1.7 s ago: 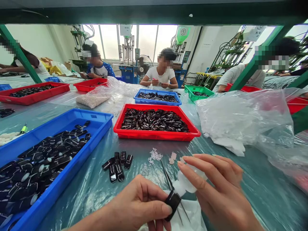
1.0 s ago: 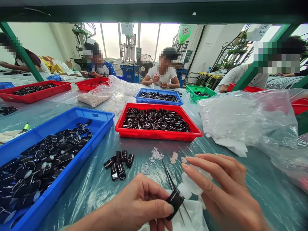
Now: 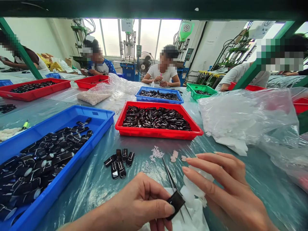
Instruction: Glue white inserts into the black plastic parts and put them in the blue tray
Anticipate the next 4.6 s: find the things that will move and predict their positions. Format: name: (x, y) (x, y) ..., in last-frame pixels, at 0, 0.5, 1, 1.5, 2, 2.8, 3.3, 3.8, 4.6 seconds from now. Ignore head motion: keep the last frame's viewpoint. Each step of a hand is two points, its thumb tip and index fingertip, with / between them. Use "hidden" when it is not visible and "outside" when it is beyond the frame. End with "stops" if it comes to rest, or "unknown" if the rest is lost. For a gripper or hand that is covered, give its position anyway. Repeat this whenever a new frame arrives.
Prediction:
translucent glue bottle: (195, 184) (194, 184) (192, 181) (194, 183) (194, 183) (211, 149) stops
black plastic shell: (175, 204) (175, 205) (176, 207) (176, 206) (175, 203) (165, 185) (166, 186) (167, 186) (168, 191)
left hand: (178, 208)/(176, 223) (179, 209)/(176, 224) (179, 211)/(175, 226) (179, 209)/(176, 224) (178, 209)/(176, 224) (173, 194)/(173, 195) (170, 198)/(173, 196) (173, 200)/(174, 201) (175, 205)/(181, 201)
right hand: (199, 175)/(184, 172) (200, 176)/(185, 172) (202, 172)/(183, 170) (201, 173)/(185, 172) (199, 171)/(185, 172) (203, 145)/(204, 145) (205, 147)/(209, 141) (177, 160)/(173, 165) (173, 185)/(172, 191)

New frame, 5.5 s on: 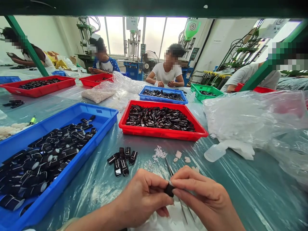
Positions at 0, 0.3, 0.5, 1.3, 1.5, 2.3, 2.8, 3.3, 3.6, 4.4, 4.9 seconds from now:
black plastic shell: (169, 190) (169, 189) (157, 166) (156, 169) (157, 171) (169, 188) stops
left hand: (175, 200)/(179, 208) (174, 197)/(177, 205) (166, 172)/(167, 176) (154, 149)/(166, 171) (159, 157)/(167, 177) (176, 200)/(181, 200) (173, 199)/(179, 205) (172, 200)/(181, 205) (172, 201)/(178, 207) (170, 199)/(178, 206) (170, 199)/(179, 203)
right hand: (175, 189)/(167, 185) (174, 187)/(167, 184) (176, 177)/(169, 160) (161, 161)/(162, 171) (162, 163)/(164, 174) (175, 184)/(171, 186) (174, 186)/(173, 184) (176, 185)/(173, 184) (175, 183)/(175, 184) (173, 186)/(175, 184) (176, 184)/(177, 181)

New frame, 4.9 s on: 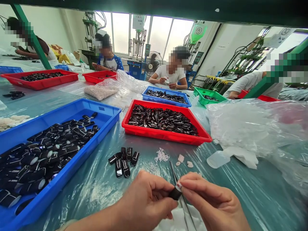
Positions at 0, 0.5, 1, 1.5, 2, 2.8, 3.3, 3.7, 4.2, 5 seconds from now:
black plastic shell: (175, 193) (174, 190) (173, 190) (173, 190) (173, 193) (170, 188) (143, 159) hidden hidden hidden
black plastic shell: (118, 168) (118, 168) (118, 168) (118, 168) (118, 168) (118, 168) (118, 168) (118, 168) (119, 164) (163, 192)
left hand: (175, 206)/(184, 211) (176, 203)/(182, 210) (173, 202)/(179, 211) (173, 204)/(180, 212) (175, 205)/(181, 214) (165, 161)/(177, 190) (145, 163)/(146, 169) (51, 150)/(58, 142) (122, 172)/(121, 163) (175, 184)/(168, 183)
right hand: (183, 190)/(184, 188) (179, 195)/(178, 185) (178, 194)/(178, 188) (177, 191)/(176, 188) (178, 192)/(174, 193) (189, 171)/(175, 165) (178, 175)/(171, 166) (175, 181)/(168, 174) (175, 182)/(166, 178) (164, 205)/(158, 180)

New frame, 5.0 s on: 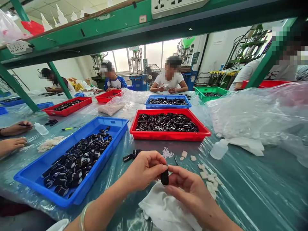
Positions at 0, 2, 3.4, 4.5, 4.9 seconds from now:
translucent glue bottle: (219, 150) (218, 147) (189, 171) (188, 173) (189, 174)
black plastic shell: (165, 176) (166, 172) (176, 189) stops
left hand: (169, 166)/(166, 167) (171, 169)/(171, 178) (180, 193)/(180, 200) stops
right hand: (165, 184)/(161, 168) (211, 142)/(210, 138) (194, 164)/(179, 159) (194, 165)/(181, 163) (193, 168)/(181, 165)

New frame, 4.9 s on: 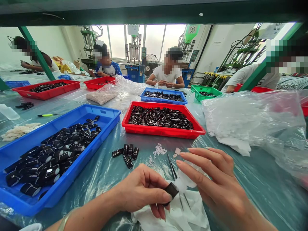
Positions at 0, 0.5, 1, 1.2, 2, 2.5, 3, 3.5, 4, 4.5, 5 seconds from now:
translucent glue bottle: (188, 178) (188, 178) (187, 179) (187, 179) (185, 174) (212, 142) (210, 147) stops
black plastic shell: (170, 192) (170, 193) (171, 196) (172, 196) (171, 194) (168, 195) (164, 176) (166, 179) (168, 183) (167, 180) (165, 181)
left hand: (175, 198)/(175, 205) (176, 198)/(175, 205) (178, 201)/(176, 208) (177, 200)/(176, 207) (176, 206)/(176, 208) (171, 207)/(179, 197) (171, 186)/(170, 186) (170, 189)/(175, 187) (175, 191)/(177, 191) (174, 189)/(177, 191) (169, 189)/(172, 196)
right hand: (193, 171)/(179, 166) (194, 177)/(178, 168) (194, 176)/(177, 167) (193, 175)/(177, 168) (193, 164)/(177, 161) (203, 141)/(205, 139) (207, 140)/(218, 129) (181, 157)/(172, 158) (175, 168)/(172, 171) (171, 175)/(167, 172) (169, 176)/(164, 174)

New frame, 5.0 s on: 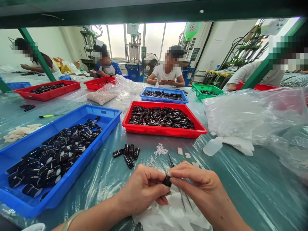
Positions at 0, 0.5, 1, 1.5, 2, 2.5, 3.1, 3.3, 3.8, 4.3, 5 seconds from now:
black plastic shell: (167, 182) (166, 182) (154, 158) (150, 157) (162, 171) (167, 182) (165, 179) (165, 179) (164, 179) (156, 161) hidden
white oval end insert: hidden hidden hidden hidden (169, 164) (169, 175) (167, 174) (167, 174) hidden hidden hidden
left hand: (171, 190)/(174, 197) (168, 191)/(172, 196) (160, 161)/(162, 164) (151, 149)/(156, 160) (167, 179)/(169, 181) (173, 190)/(177, 191) (170, 186)/(177, 188) (169, 186)/(176, 190) (167, 187)/(171, 194) (162, 165)/(163, 168) (90, 122)/(92, 118)
right hand: (171, 177)/(166, 175) (170, 179)/(164, 181) (169, 163)/(160, 157) (152, 155)/(153, 149) (170, 161)/(170, 166) (173, 176)/(170, 178) (170, 177)/(166, 175) (170, 177)/(166, 175) (169, 178)/(164, 178) (169, 176)/(167, 155) (164, 178)/(160, 166)

